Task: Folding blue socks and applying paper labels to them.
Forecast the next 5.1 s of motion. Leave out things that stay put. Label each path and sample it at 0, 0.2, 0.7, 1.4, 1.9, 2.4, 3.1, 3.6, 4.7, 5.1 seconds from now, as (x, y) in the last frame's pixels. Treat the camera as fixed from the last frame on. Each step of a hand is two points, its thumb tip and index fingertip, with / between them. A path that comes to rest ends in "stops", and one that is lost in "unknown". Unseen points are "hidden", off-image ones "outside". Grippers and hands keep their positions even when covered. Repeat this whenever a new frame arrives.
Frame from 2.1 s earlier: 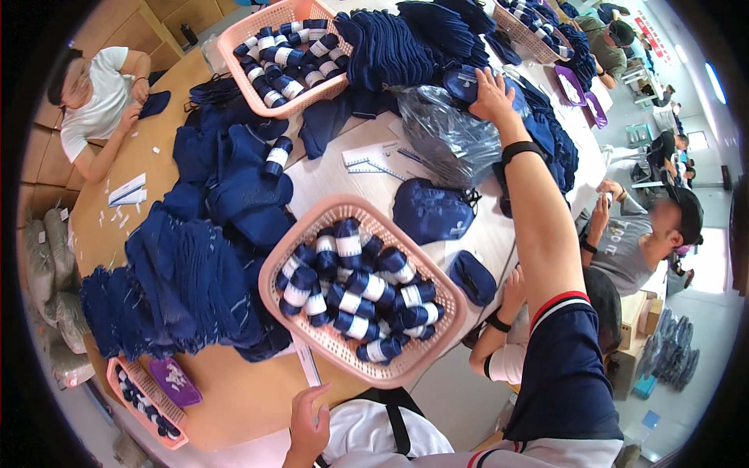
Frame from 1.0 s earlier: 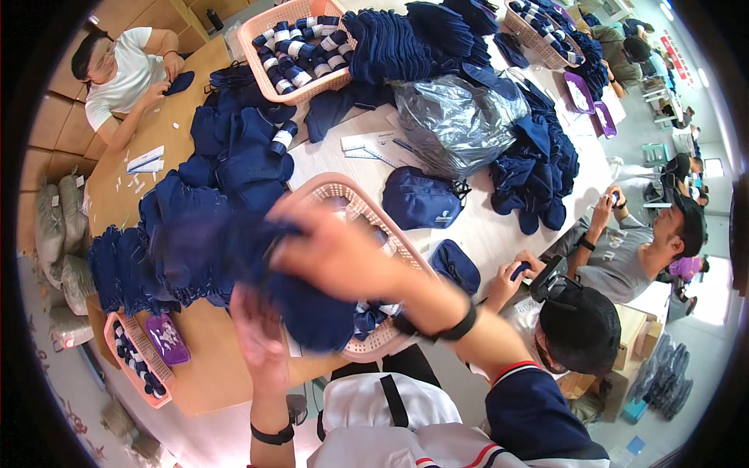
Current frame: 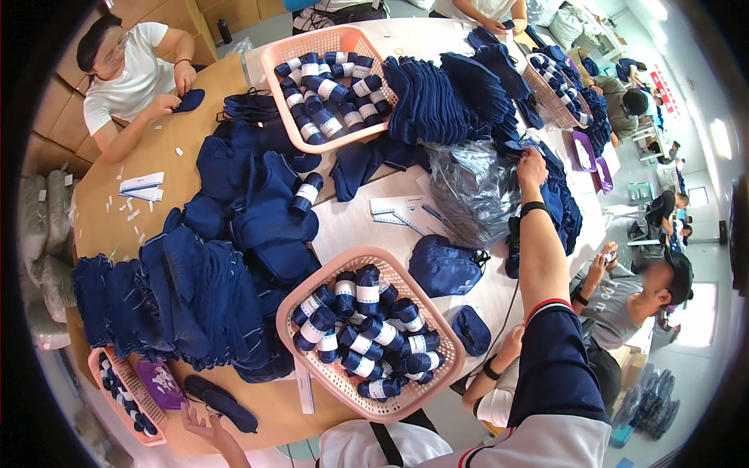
navy eye mask with black strap: (520, 149) (543, 140) (244, 363) (209, 394) stops
clear plastic bag: (473, 191) (473, 191) (473, 191) (485, 194) (491, 194) (483, 189) (483, 194) (480, 196) (491, 217) (491, 217)
thick stack of navy eye masks: hidden hidden hidden hidden hidden hidden (475, 173) (476, 170) (467, 133) (366, 382)
left hand: (209, 414)/(183, 407) (203, 409)/(178, 400) (268, 421)/(241, 396) (226, 354)/(213, 321) (470, 170)/(470, 161) (488, 190)/(470, 185) (479, 189)/(463, 183) (473, 187)/(467, 187) (468, 99)/(449, 74) (370, 384)/(322, 338)
right hand: (521, 154)/(524, 148) (551, 150)/(550, 150) (320, 437)/(310, 424) (455, 196)/(462, 186) (461, 207)/(466, 200) (493, 210)/(505, 202) (495, 219)/(512, 220) (496, 213)/(508, 204) (507, 190)/(536, 170) (442, 349)/(452, 302)

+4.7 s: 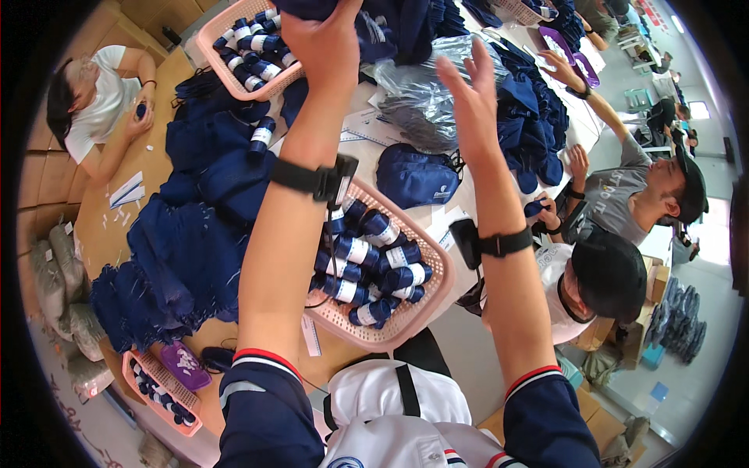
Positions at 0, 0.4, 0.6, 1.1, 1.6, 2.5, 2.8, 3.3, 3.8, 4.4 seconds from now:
small bunch of navy eye masks: (218, 360) (218, 360) (218, 360) (218, 360) (218, 360) (295, 358) (227, 419) (182, 344) (186, 390) (186, 390)
thick stack of navy eye masks: (351, 18) (295, 210) (297, 333) (282, 408) (262, 340) (298, 333) (223, 402) (172, 336) (178, 386) (178, 386)
purple plastic tray with paper scraps: (185, 365) (185, 365) (185, 365) (185, 365) (185, 365) (200, 368) stops
left hand: outside (282, 279)/(235, 238) (300, 405)/(249, 364) (288, 439)/(264, 427) (214, 372)/(221, 372) (230, 357)/(241, 354) (256, 384)/(251, 377) (245, 407)/(240, 411) (275, 413)/(270, 414) (319, 412)/(314, 406)
right hand: (433, 65)/(475, 46) (362, 231)/(371, 179) (335, 330)/(319, 302) (288, 435)/(267, 411) (256, 350)/(244, 322) (283, 338)/(274, 314) (212, 385)/(201, 368) (159, 348)/(160, 338) (238, 443)/(230, 431) (424, 351)/(421, 343)

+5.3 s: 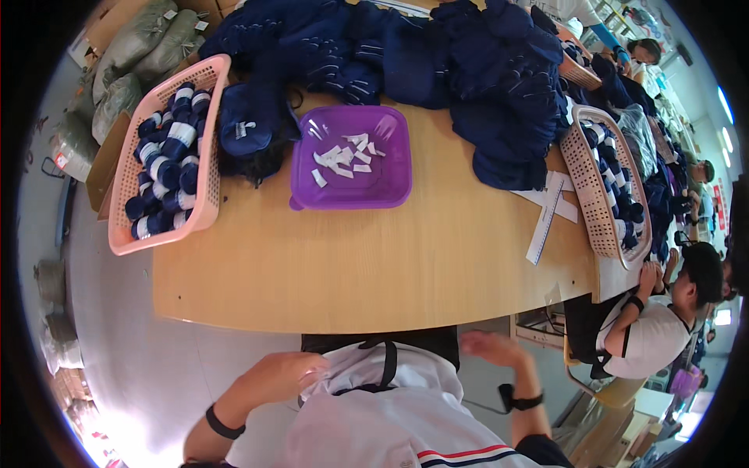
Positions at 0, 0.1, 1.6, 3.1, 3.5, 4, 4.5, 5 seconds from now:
navy blue sock: hidden hidden (536, 159) (448, 247) (420, 237) (405, 235) (416, 246) (420, 247)
navy blue sock: hidden hidden hidden hidden hidden (526, 222) (418, 243) (421, 245)
left hand: (318, 373)/(319, 361) (344, 357)/(349, 341) (332, 296)/(344, 285) (448, 323)/(463, 285) (418, 302)/(424, 259) (473, 310)/(456, 268) (384, 318)/(393, 299) (387, 320)/(403, 304)
right hand: (464, 344)/(459, 334) (493, 353)/(480, 335) (571, 94)/(553, 72) (433, 28)/(436, 23) (443, 20)/(450, 19) unknown

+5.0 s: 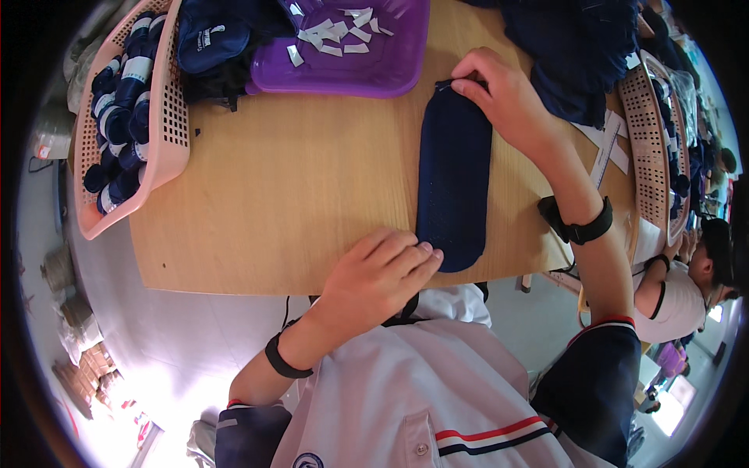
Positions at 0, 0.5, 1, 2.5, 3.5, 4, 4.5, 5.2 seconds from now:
navy blue sock: (452, 178) (460, 203) (450, 219) (474, 199) (481, 51) stops
navy blue sock: (455, 178) (461, 203) (450, 217) (474, 197) (481, 51) stops
navy eye mask with white logo: hidden hidden hidden hidden hidden hidden (365, 36) outside
left hand: (411, 273)/(431, 254) (436, 272)/(459, 243) (431, 270)/(459, 221) (474, 278)/(495, 216) (441, 222)/(446, 191) (409, 237)/(412, 205) (333, 113)/(306, 59) outside
right hand: (459, 83)/(460, 77) (462, 114)/(464, 103) (483, 198)/(471, 176) (485, 160)/(480, 137) outside outside outside unknown

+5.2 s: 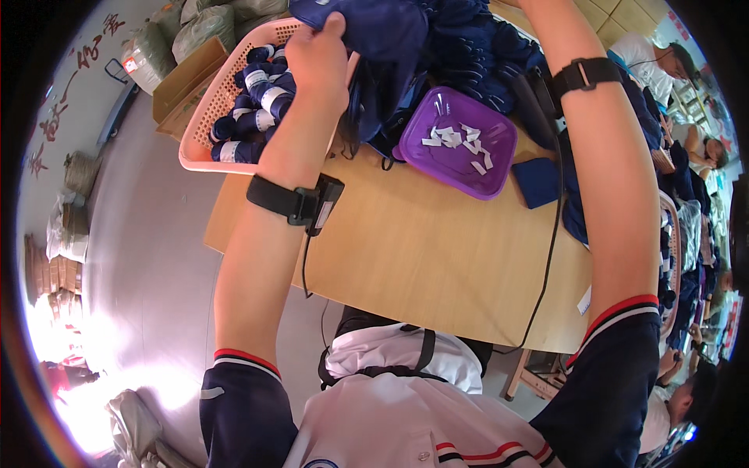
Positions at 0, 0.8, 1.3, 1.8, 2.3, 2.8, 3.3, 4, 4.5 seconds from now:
navy blue sock: (538, 183) (538, 183) (538, 183) (538, 183) (538, 183) (538, 183) (538, 183) (519, 189) (532, 270)
navy blue sock: (538, 183) (538, 183) (538, 183) (538, 183) (538, 183) (538, 183) (538, 183) (519, 189) (532, 270)
navy eye mask with black strap: (499, 138) (486, 222) (495, 280) (500, 281) (492, 280) (499, 279) (495, 278) (498, 277) (487, 254)
navy eye mask with white logo: (363, 23) (386, 71) (386, 71) (386, 71) (386, 71) (386, 71) (386, 71) (386, 71) hidden
left hand: (335, 18)/(338, 22) (462, 238)/(477, 241) (476, 275)/(510, 258) (477, 284)/(510, 256) (476, 305)/(507, 255) (483, 302)/(516, 237) (470, 338)/(501, 302) (466, 345)/(505, 304) (466, 343)/(498, 302)
right hand: outside (513, 223)/(512, 185) (514, 279)/(522, 261) (479, 381)/(475, 378) (438, 410)/(437, 365) (499, 274)/(509, 287) (493, 270)/(507, 277) (532, 183)/(542, 176) (555, 235)/(545, 208)

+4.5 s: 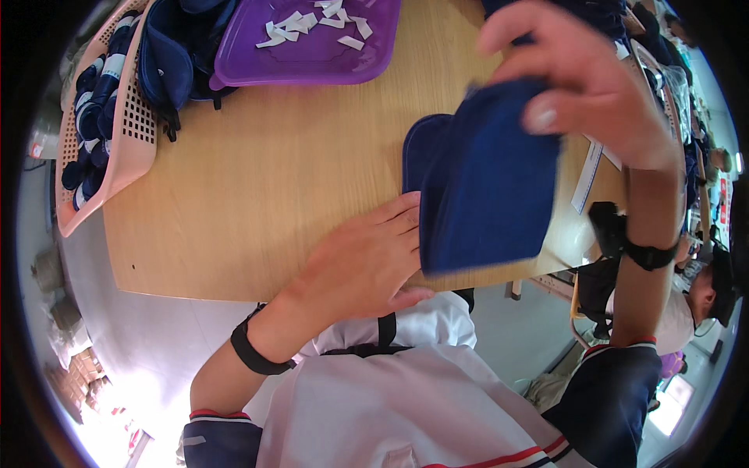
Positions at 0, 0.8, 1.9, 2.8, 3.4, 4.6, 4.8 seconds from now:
navy blue sock: (489, 181) (446, 188) (448, 196) (445, 199) (445, 198) (446, 222) (450, 222)
navy blue sock: (489, 181) (446, 188) (448, 196) (445, 199) (445, 198) (446, 222) (450, 222)
navy eye mask with black strap: (419, 158) (454, 250) (445, 250) stops
left hand: (425, 293)/(455, 226) (424, 294)/(466, 230) (420, 268)/(475, 196) (421, 271)/(456, 222) (408, 263)/(472, 228) (424, 219)/(455, 200) (421, 231)/(447, 221)
right hand: (520, 104)/(486, 59) (453, 162)/(423, 130) (414, 163)/(400, 106) (467, 208)/(450, 174) (493, 165)/(489, 149) (469, 240)/(464, 222) (471, 233)/(465, 215)

